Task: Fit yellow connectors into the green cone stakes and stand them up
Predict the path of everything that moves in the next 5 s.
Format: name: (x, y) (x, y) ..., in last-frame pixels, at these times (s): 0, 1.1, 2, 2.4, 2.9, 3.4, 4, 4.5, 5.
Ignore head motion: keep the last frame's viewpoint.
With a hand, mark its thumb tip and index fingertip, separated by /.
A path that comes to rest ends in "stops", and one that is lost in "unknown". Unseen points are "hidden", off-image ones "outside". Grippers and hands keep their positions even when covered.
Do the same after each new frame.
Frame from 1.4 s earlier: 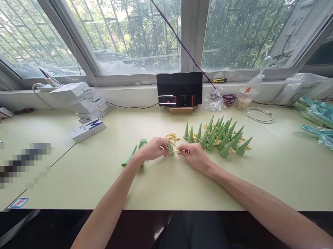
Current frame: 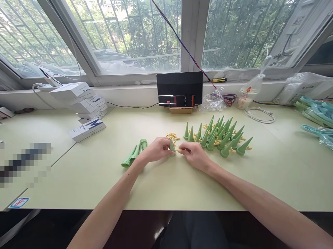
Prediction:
green cone stake: (172, 146) (173, 146) (174, 145) (174, 143) (176, 139) (174, 139) (176, 139) (177, 140) (179, 140)
yellow connector: (178, 150) (178, 150) (179, 150) (179, 147) (180, 143) (178, 143) (178, 146) stops
left hand: (174, 153)/(174, 153) (176, 153)/(176, 152) (177, 152)/(176, 152) (178, 149)/(177, 150) (178, 142)/(171, 146) (177, 140)/(171, 147) (178, 141)/(172, 148) (180, 143)/(178, 149) (180, 145)/(182, 146)
right hand: (180, 150)/(181, 155) (180, 149)/(181, 154) (182, 148)/(186, 155) (182, 144)/(185, 153) (181, 142)/(185, 150) (181, 143)/(181, 147) (180, 146)/(183, 150) (181, 144)/(185, 151) (181, 141)/(187, 150)

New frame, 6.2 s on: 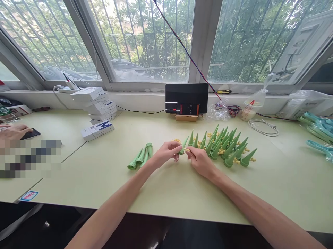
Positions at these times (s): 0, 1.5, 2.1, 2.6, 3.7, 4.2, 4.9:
left hand: (183, 146)/(184, 151) (187, 149)/(186, 146) (182, 144)/(182, 150) (185, 146)/(185, 152) (187, 153)/(187, 151) (187, 153)/(190, 151) (184, 145)/(185, 151)

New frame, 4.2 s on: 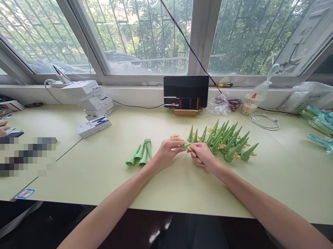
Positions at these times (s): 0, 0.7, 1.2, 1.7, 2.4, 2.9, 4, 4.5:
green cone stake: (187, 145) (183, 140) (182, 141) (184, 141) (186, 142) (189, 143) (186, 143) (186, 143)
yellow connector: (189, 150) (186, 144) (186, 144) (187, 146) (188, 148) stops
left hand: (186, 149)/(189, 147) (183, 141)/(184, 147) (183, 140)/(184, 146) (185, 144)/(185, 145) (185, 145)/(186, 145) (184, 146)/(189, 145) (187, 147)/(188, 150) (187, 151)/(186, 146)

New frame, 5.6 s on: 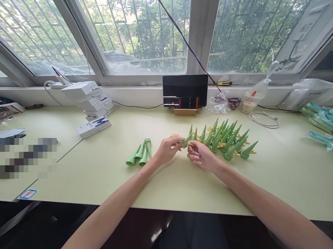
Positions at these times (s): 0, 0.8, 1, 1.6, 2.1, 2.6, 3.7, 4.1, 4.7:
green cone stake: (187, 140) (184, 141) (183, 142) (182, 145) (183, 142) (184, 142) (175, 135) (168, 140) (171, 152)
yellow connector: (190, 145) (187, 146) (186, 147) (186, 148) (186, 147) (186, 147) (178, 140) hidden hidden
left hand: (185, 145)/(188, 142) (186, 146)/(183, 147) (185, 145)/(183, 150) (184, 145)/(182, 150) (186, 145)/(186, 148) (186, 145)/(185, 147) (178, 136)/(176, 140) (170, 140)/(169, 139) (172, 144)/(171, 143)
right hand: (189, 142)/(192, 150) (186, 142)/(190, 153) (186, 144)/(189, 156) (186, 146)/(189, 156) (187, 144)/(191, 155) (187, 144)/(191, 154) (185, 146)/(189, 153) stops

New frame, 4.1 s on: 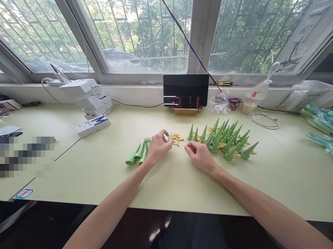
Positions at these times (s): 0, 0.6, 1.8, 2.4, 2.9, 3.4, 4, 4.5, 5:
green cone stake: (169, 140) (171, 151) (171, 153) (171, 153) (171, 153) (171, 153) (171, 153) (171, 153) (174, 152)
small yellow connector piece: hidden hidden hidden hidden (171, 136) (180, 139) (182, 144) stops
left hand: (171, 140)/(169, 138) (172, 143)/(171, 142) (169, 138)/(172, 138) (169, 140)/(171, 142) (169, 137)/(173, 137) (181, 139)/(179, 141) (182, 139)/(180, 142) (175, 141)/(172, 147) (174, 142)/(171, 148)
right hand: (186, 147)/(189, 153) (185, 147)/(188, 154) (184, 148)/(189, 154) (187, 147)/(185, 145) (186, 147)/(184, 146) (185, 146)/(185, 145) (184, 147)/(184, 145) (185, 147)/(185, 148) (185, 147)/(184, 149)

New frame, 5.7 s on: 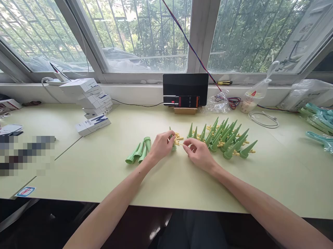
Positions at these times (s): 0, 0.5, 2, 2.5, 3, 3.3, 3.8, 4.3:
left hand: (175, 136)/(176, 138) (177, 138)/(180, 132) (181, 149)/(181, 146) (181, 148)/(181, 147) (181, 146)/(182, 147) (183, 146)/(182, 147) stops

